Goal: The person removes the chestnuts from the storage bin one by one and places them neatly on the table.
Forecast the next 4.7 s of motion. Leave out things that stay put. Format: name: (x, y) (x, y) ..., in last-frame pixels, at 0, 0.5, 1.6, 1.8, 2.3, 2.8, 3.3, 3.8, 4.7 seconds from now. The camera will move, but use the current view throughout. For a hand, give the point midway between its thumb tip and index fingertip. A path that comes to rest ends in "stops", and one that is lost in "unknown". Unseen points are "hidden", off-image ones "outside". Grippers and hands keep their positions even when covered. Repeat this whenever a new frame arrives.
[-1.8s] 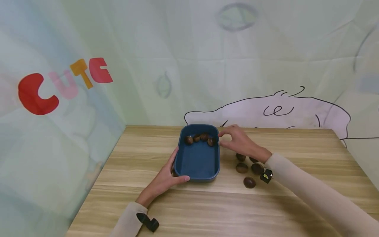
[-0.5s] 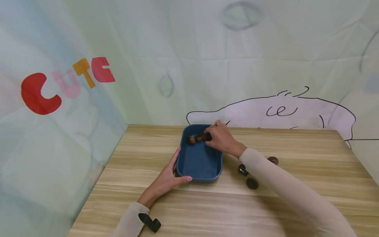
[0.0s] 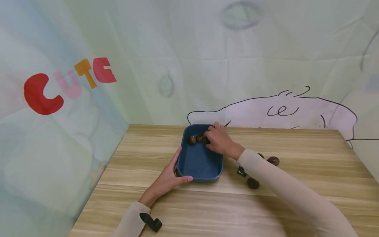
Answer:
brown chestnut: (205, 140) (207, 141) (236, 154) (245, 155) (265, 154) (276, 158) (285, 162) (288, 164) (288, 167)
right hand: (198, 142) (196, 144) (228, 154) (237, 154) (255, 154) (266, 156) (274, 161) (278, 164) (278, 165)

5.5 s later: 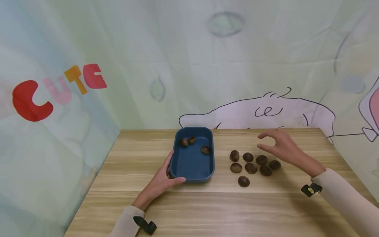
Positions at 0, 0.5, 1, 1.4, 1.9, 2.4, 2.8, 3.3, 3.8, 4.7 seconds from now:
brown chestnut: (205, 150) (205, 150) (205, 150) (205, 150) (205, 150) (205, 148) (205, 149) (205, 143) (222, 144) (233, 144)
right hand: (250, 141) (229, 137) (214, 138) (206, 139) (197, 146) (200, 149) (200, 147) (199, 144) (215, 145) (226, 143)

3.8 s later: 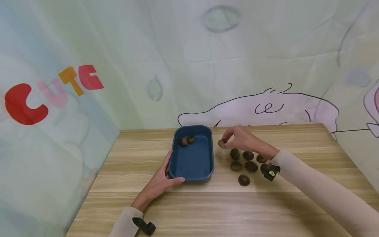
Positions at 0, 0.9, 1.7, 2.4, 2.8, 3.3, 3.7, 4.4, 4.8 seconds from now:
brown chestnut: (221, 143) (233, 142) stops
right hand: (214, 144) (225, 142) (226, 143) (220, 138) (211, 138) (196, 139) (187, 142) (175, 142) (174, 150)

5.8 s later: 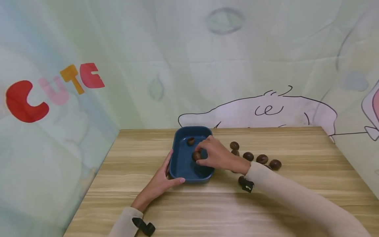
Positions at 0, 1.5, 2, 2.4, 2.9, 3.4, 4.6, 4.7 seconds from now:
brown chestnut: (197, 156) (245, 142) (253, 145) (255, 147) (258, 147) stops
right hand: (189, 157) (237, 143) (245, 146) (247, 147) (250, 147) (250, 140) (218, 137) (214, 137)

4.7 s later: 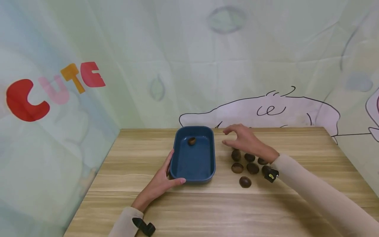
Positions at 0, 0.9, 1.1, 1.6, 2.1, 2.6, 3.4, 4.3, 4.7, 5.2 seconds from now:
brown chestnut: (192, 141) (192, 141) (192, 141) (192, 141) (192, 142) (192, 149) (202, 155) (220, 162) (230, 164) (244, 168)
right hand: (215, 137) (190, 143) (188, 144) (184, 143) (183, 145) (184, 151) (193, 156) (210, 163) (220, 165) (234, 169)

